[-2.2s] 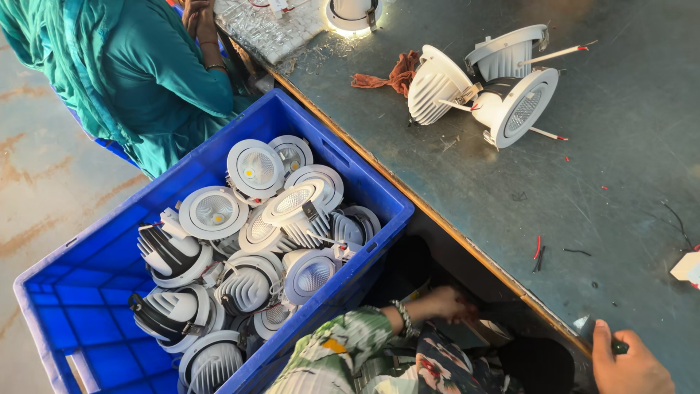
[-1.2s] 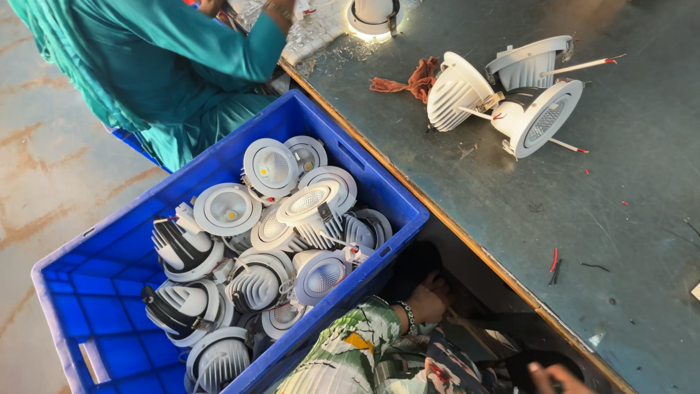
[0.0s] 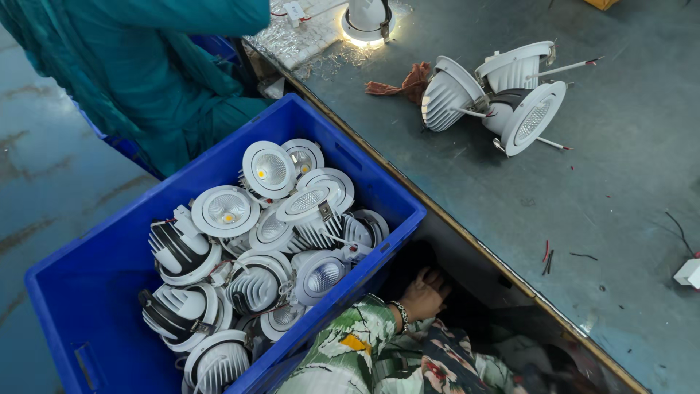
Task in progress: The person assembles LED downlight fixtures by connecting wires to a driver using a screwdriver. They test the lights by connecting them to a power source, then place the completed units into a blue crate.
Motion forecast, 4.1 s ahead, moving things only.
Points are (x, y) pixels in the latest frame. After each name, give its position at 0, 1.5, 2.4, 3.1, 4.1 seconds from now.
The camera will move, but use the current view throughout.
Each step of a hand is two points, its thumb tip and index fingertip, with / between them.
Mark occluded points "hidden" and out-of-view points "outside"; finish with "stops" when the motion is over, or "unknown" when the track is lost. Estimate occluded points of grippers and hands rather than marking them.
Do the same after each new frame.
green-handled screwdriver: hidden hidden hidden (630, 301) (638, 327)
white LED driver with red and black wires: (690, 274) (690, 274) outside (596, 255) (596, 255)
left hand: (446, 308)/(450, 286) (436, 257)/(439, 246) (502, 217)/(505, 192) (498, 217)/(499, 196) (527, 118)/(508, 86)
right hand: (504, 341)/(500, 331) (569, 383)/(575, 375) (681, 256)/outside (641, 269)/(621, 265) (652, 295)/(642, 282)

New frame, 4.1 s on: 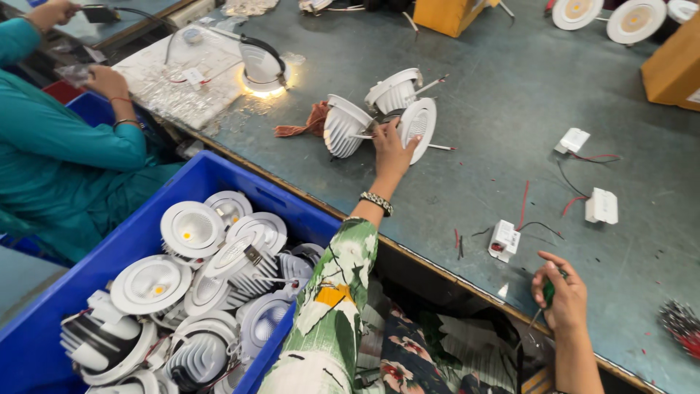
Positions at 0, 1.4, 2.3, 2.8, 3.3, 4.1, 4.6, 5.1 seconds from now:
green-handled screwdriver: (548, 291) (544, 291) (532, 280) (521, 276) (502, 262) (499, 261) (492, 261) (505, 253)
white LED downlight: (410, 130) (400, 178) (394, 174) (396, 186) (395, 195) (402, 197) stops
left hand: (418, 139)/(396, 117) (438, 228)/(448, 213) (446, 174)/(449, 175) (475, 237)/(476, 232) (475, 241)/(475, 233) (474, 240)/(474, 231) (468, 237)/(468, 230) (466, 237)/(467, 232)
right hand: (548, 261)/(540, 252) (546, 265)/(539, 256) (521, 258)/(520, 256) (504, 260)/(502, 256) (484, 247)/(484, 241) (483, 247)/(482, 246) (482, 243)/(480, 245) (483, 242)/(490, 230)

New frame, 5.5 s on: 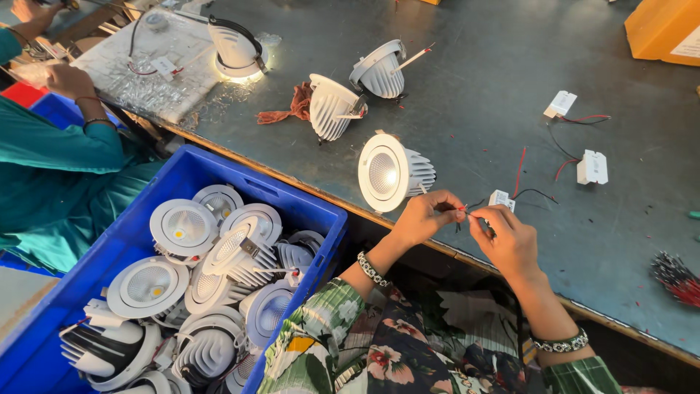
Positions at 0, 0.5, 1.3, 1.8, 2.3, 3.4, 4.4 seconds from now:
green-handled screwdriver: (491, 232) (497, 229) (546, 240) (514, 228) (591, 231) (605, 252) (562, 240)
white LED driver with red and black wires: (501, 201) (501, 201) (501, 201) (500, 212) (513, 220) stops
white LED downlight: (392, 173) (392, 165) (393, 187) (385, 191) (389, 195) stops
left hand: (460, 215)/(461, 210) (469, 213)/(467, 205) (473, 232)/(472, 227) (466, 221)/(469, 218) (470, 224)/(470, 220) (469, 245)/(471, 240) (470, 247)/(472, 242)
right hand: (471, 218)/(478, 215) (476, 215)/(485, 215) (522, 229)/(528, 218) (498, 233)/(500, 208) (615, 196)/(592, 209) (691, 248)/(611, 246) (613, 217)/(571, 249)

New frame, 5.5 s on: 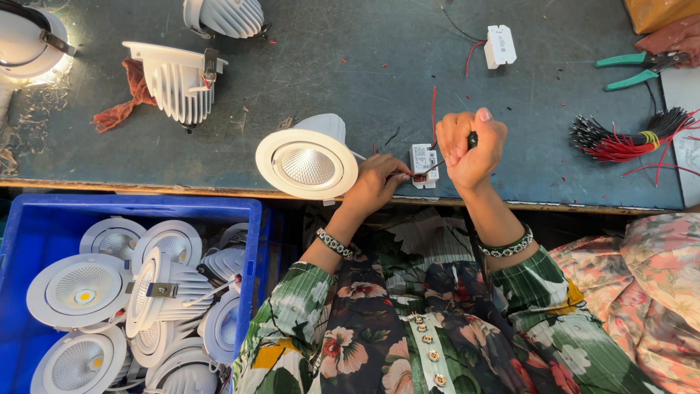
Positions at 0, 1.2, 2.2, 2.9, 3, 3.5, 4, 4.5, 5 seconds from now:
green-handled screwdriver: (464, 147) (458, 150) (463, 146) (466, 149) (468, 148) (474, 139) (488, 138) (488, 141) (483, 142)
right hand: (487, 110)/(467, 153) (478, 121)/(456, 162) (484, 114)/(463, 156) (486, 119)/(464, 159) (487, 117)/(466, 158) (498, 107)/(477, 147) (512, 102)/(493, 144) (512, 105)/(491, 148) (505, 109)/(484, 151)

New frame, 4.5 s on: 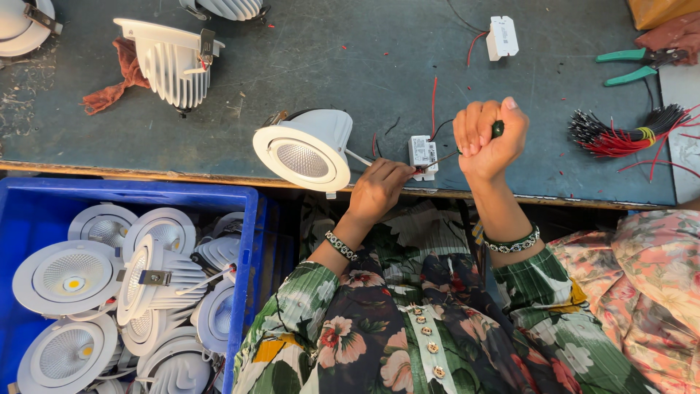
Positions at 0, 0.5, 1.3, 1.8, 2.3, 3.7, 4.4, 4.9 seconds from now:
green-handled screwdriver: (488, 135) (483, 136) (464, 141) stops
right hand: (513, 99)/(491, 142) (506, 103)/(484, 145) (480, 111)/(463, 150) stops

